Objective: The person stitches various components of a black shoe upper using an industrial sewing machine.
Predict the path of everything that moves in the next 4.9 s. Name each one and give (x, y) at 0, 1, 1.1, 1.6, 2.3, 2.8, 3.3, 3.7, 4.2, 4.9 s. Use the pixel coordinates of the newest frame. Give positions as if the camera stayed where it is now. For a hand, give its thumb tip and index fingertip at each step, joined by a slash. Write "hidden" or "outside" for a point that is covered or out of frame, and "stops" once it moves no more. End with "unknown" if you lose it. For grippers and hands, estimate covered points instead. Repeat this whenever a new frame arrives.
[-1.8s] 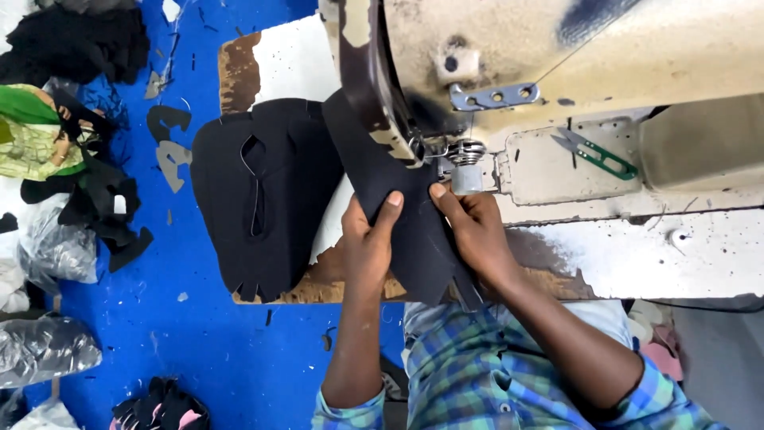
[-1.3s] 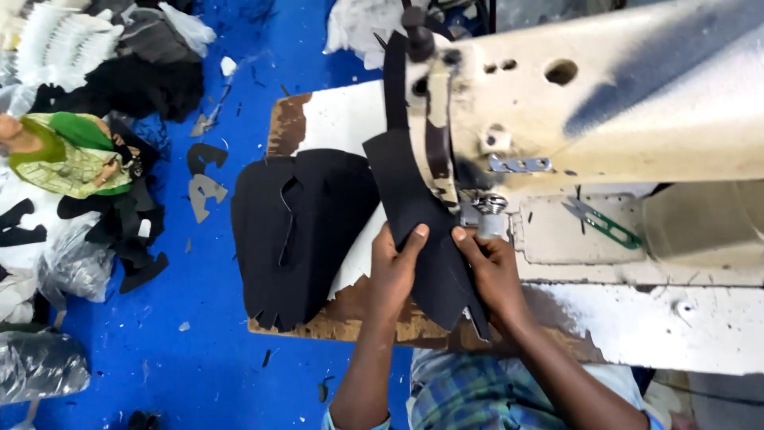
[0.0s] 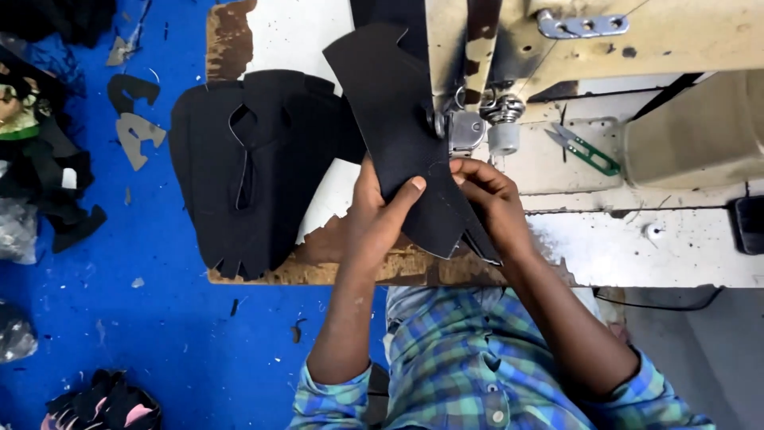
black fabric shoe upper: (408, 149) (423, 181) (426, 182) (429, 171) (441, 173) (438, 165) (451, 158) (449, 177) (452, 175) (462, 140)
left hand: (420, 178)/(403, 142) (413, 158)/(399, 130) (412, 152)/(400, 125) (413, 135)/(408, 111) (421, 179)/(425, 164) (438, 180)/(443, 166) (456, 199)/(445, 190) (436, 193)/(444, 188) (430, 190)/(437, 185) (452, 161)/(447, 159)
right hand: (460, 178)/(450, 168) (457, 199)/(442, 169) (462, 198)/(448, 166) (474, 179)/(457, 166) (513, 210)/(497, 174) (489, 188)/(489, 179) (473, 228)/(466, 187) (465, 181)/(469, 168) (465, 183)/(474, 165) (463, 209)/(475, 164)

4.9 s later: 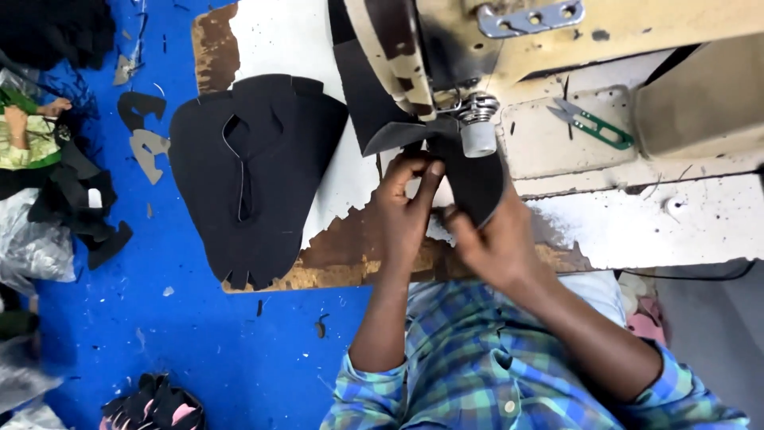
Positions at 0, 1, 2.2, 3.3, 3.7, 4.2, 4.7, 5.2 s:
black fabric shoe upper: (448, 146) (459, 168) (444, 170) (417, 184) (411, 175) (425, 168) (428, 178) (426, 182)
left hand: (440, 168)/(436, 165) (447, 168)/(445, 161) (447, 188)/(436, 185) (365, 138)/(363, 121) (350, 75)/(352, 73) (314, 76)/(326, 70) (381, 125)/(374, 106) (366, 90)/(376, 80)
right hand: (453, 218)/(463, 170) (500, 168)/(496, 146) (456, 180)/(453, 163) (448, 179)/(438, 165) (446, 168)/(438, 158) (456, 160)/(435, 165) (455, 152)/(444, 155) (460, 151)/(453, 154)

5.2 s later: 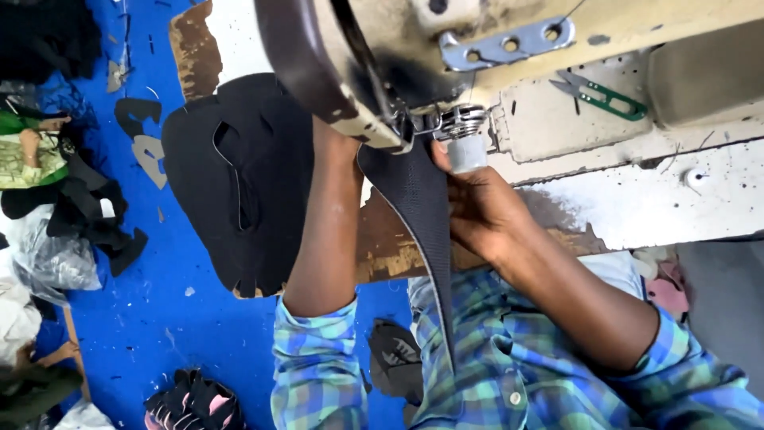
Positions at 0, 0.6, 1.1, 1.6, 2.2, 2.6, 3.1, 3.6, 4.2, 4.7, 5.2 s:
black fabric shoe upper: (412, 182) (381, 208) (381, 216) (389, 233) (381, 221) (389, 204) (376, 205) (366, 183) (351, 154) (336, 150) (335, 149)
left hand: (341, 86)/(351, 73) (332, 95)/(344, 85) (332, 142)/(337, 125) (363, 173)/(345, 135) (367, 151)/(340, 133) (368, 189)/(354, 155) (360, 176)/(346, 156) (360, 175)/(327, 150) (362, 163)/(331, 147) (355, 154)/(319, 138) (358, 157)/(322, 139)
right hand: (440, 152)/(435, 154) (430, 158)/(427, 155) (432, 175)/(421, 165) (430, 185)/(420, 177) (421, 168)/(425, 186) (426, 185)/(427, 190) (416, 180)/(421, 193) (410, 162)/(411, 178) (415, 159)/(416, 183) unknown

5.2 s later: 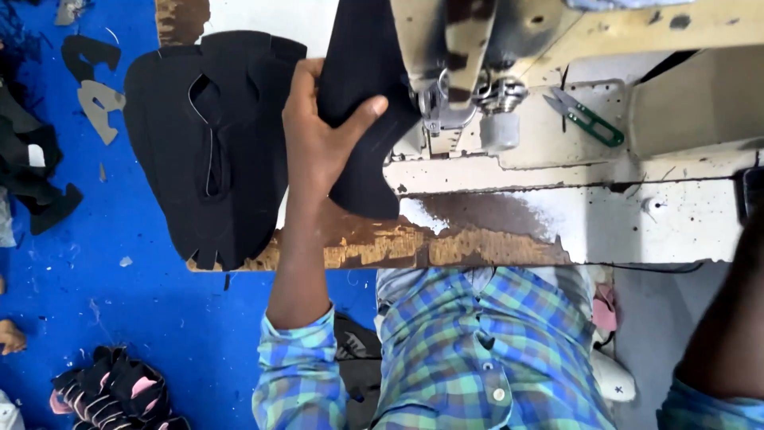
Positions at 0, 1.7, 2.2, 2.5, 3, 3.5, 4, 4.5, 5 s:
black fabric shoe upper: (364, 90) (317, 87) stops
black fabric shoe upper: (212, 143) (317, 237) (391, 259) (396, 251) (405, 247) (412, 239) (421, 241) (380, 300) (355, 341)
left hand: (384, 105)/(347, 79) (411, 239)/(403, 245) (372, 265)/(356, 229) (376, 265)/(356, 234) (392, 254)/(388, 236) (413, 255)/(407, 250) (418, 257)/(415, 253) (369, 260)/(357, 240) (354, 327)/(346, 319)

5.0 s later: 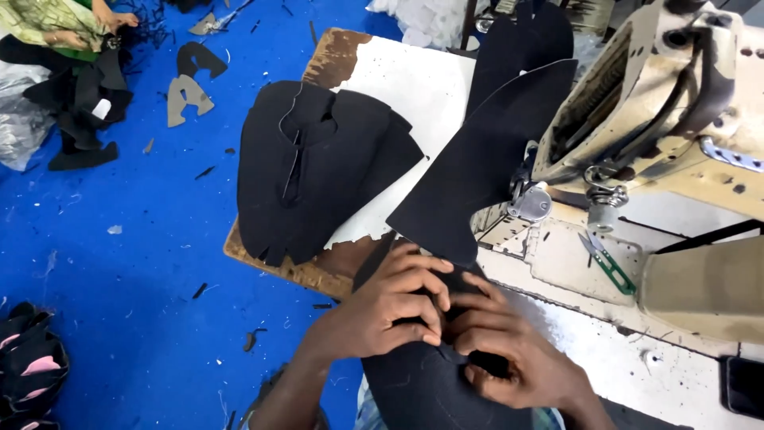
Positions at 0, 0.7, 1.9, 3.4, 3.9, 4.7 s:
black fabric shoe upper: (436, 358) (437, 363) (375, 342) (459, 326) (461, 355) (478, 323)
left hand: (438, 346)/(430, 339) (433, 361)/(429, 347) (335, 341)/(325, 342) (444, 350)/(444, 343) (456, 410)/(460, 401) (466, 351)/(466, 346)
right hand: (471, 375)/(460, 356) (451, 367)/(449, 352) (500, 296)/(494, 290) (458, 353)/(458, 342) (472, 408)/(472, 402) (479, 374)/(483, 352)

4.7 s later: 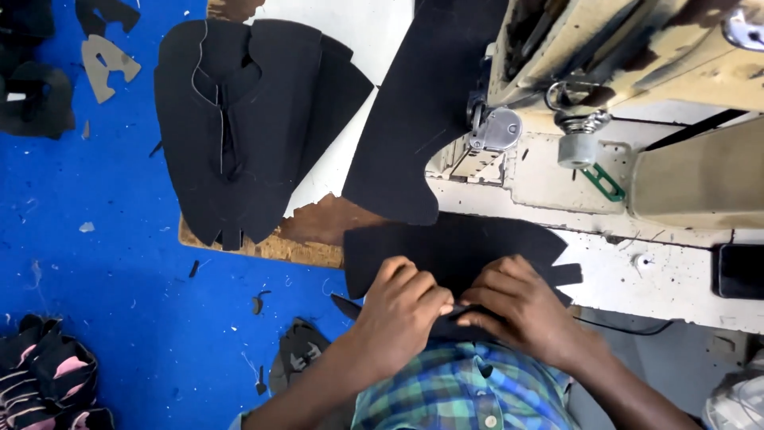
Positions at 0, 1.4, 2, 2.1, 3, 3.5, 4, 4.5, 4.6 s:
black fabric shoe upper: (456, 272) (426, 192) (436, 181) (436, 177) (432, 185) (437, 175) (434, 172) stops
left hand: (446, 306)/(446, 300) (431, 199)/(417, 166) (423, 169)/(424, 143) (422, 169)/(424, 143) (428, 182)/(414, 157) (439, 191)/(433, 168) (451, 194)/(441, 174) stops
right hand: (463, 327)/(464, 303) (469, 178)/(462, 201) (471, 163)/(462, 183) (471, 159)/(460, 181) (474, 189)/(460, 191) (477, 206)/(480, 193) (473, 205)/(466, 197) (470, 210)/(476, 211) (468, 207)/(465, 214)

